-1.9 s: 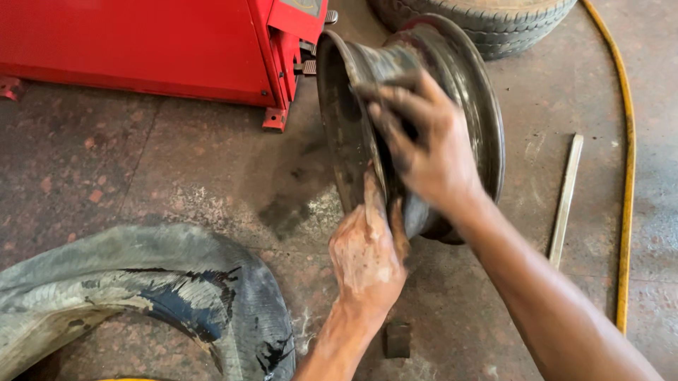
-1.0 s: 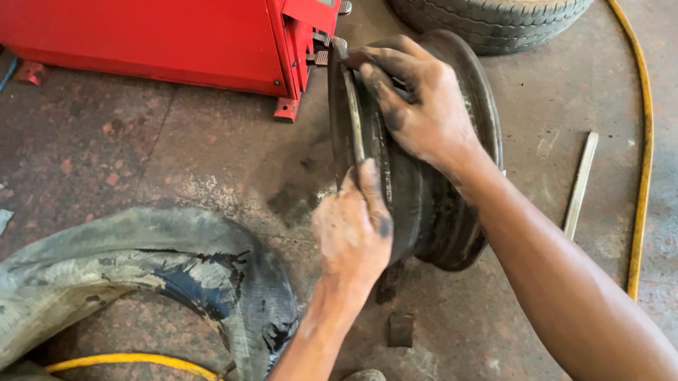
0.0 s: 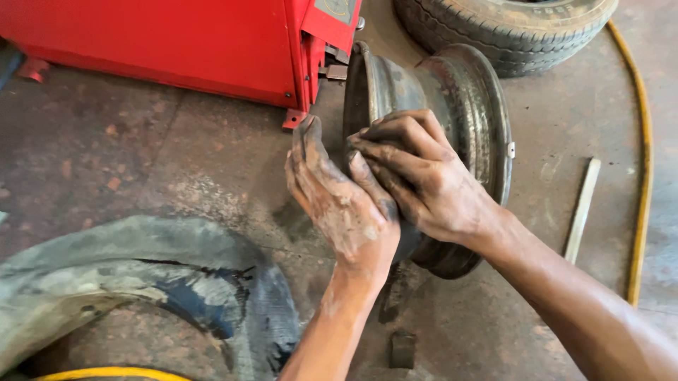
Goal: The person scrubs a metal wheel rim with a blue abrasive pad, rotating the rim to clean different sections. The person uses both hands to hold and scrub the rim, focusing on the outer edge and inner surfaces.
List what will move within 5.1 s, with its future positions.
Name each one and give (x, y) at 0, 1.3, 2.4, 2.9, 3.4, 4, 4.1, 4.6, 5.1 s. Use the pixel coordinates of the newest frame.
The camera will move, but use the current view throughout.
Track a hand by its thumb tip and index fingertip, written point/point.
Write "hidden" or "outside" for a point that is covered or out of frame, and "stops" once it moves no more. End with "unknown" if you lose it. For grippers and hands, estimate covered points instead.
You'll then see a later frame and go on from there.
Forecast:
metal wheel rim: (428, 159) (455, 182) (428, 174) (427, 182) (428, 170) (428, 172) (431, 160) stops
small abrasive pad: (356, 138) (451, 38) (374, 105) (385, 73) (383, 92) (390, 47) (386, 118) (386, 94) (377, 86)
left hand: (357, 149)/(315, 120) (432, 203)/(417, 156) (361, 194)/(356, 154) (360, 200)/(356, 162) (358, 207)/(351, 170) (363, 191)/(357, 154) (364, 187)/(357, 149) (351, 164)/(344, 134) (345, 150)/(326, 118)
right hand: (366, 149)/(351, 128) (462, 35)/(455, 36) (385, 125)/(382, 103) (388, 100)/(389, 78) (391, 85)/(392, 89) (403, 76)/(415, 82) (399, 105)/(405, 105) (388, 99)/(386, 82) (383, 115)/(367, 92)

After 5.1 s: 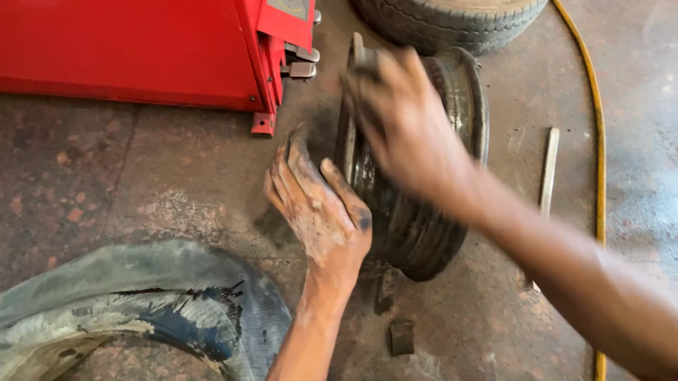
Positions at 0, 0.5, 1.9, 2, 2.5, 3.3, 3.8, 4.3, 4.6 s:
metal wheel rim: (413, 159) (409, 142) (417, 120) (422, 131) (425, 143) (417, 133) stops
small abrasive pad: (351, 83) (330, 109) outside (390, 7) (380, 129) (368, 154) (346, 115) (345, 91) (345, 57)
left hand: (326, 157)/(300, 124) (325, 152)/(299, 123) (347, 215)/(323, 189) (355, 216)/(331, 189) (396, 218)/(364, 181) (387, 206)/(361, 178) (386, 206)/(356, 178) (377, 190)/(351, 168) (377, 191)/(351, 169)
right hand: (361, 114)/(340, 90) (358, 114)/(344, 86) outside (399, 20)/outside (394, 159)/(385, 107) (378, 167)/(362, 126) (372, 147)/(348, 110) (385, 119)/(353, 112) (372, 88)/(350, 87)

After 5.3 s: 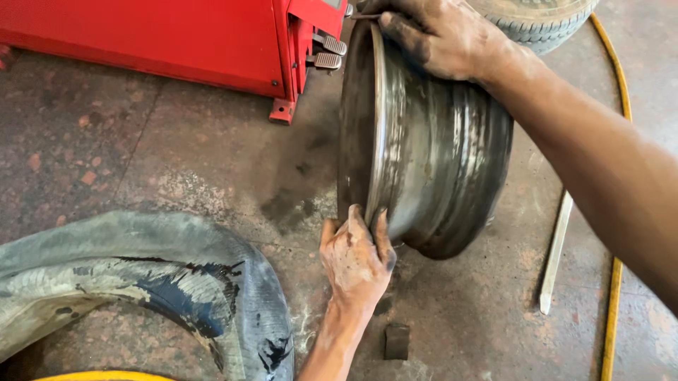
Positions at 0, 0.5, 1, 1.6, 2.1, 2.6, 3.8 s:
metal wheel rim: (425, 133) (435, 171) (428, 165) (443, 161) (432, 169) (440, 155) (459, 154)
small abrasive pad: (367, 17) (373, 111) (381, 50) (402, 83) (400, 60) (395, 85) (409, 98)
left hand: (379, 213)/(360, 206) (378, 183)/(349, 167) (372, 171)/(353, 152) (361, 195)/(353, 152) (359, 196)/(349, 155) (354, 227)/(340, 188) (391, 180)/(374, 138)
right hand: (384, 23)/(368, 12) (405, 132)/(375, 105) (395, 76)/(381, 50) (405, 116)/(398, 76) (406, 95)/(393, 76) (417, 120)/(403, 84) (417, 106)/(423, 70)

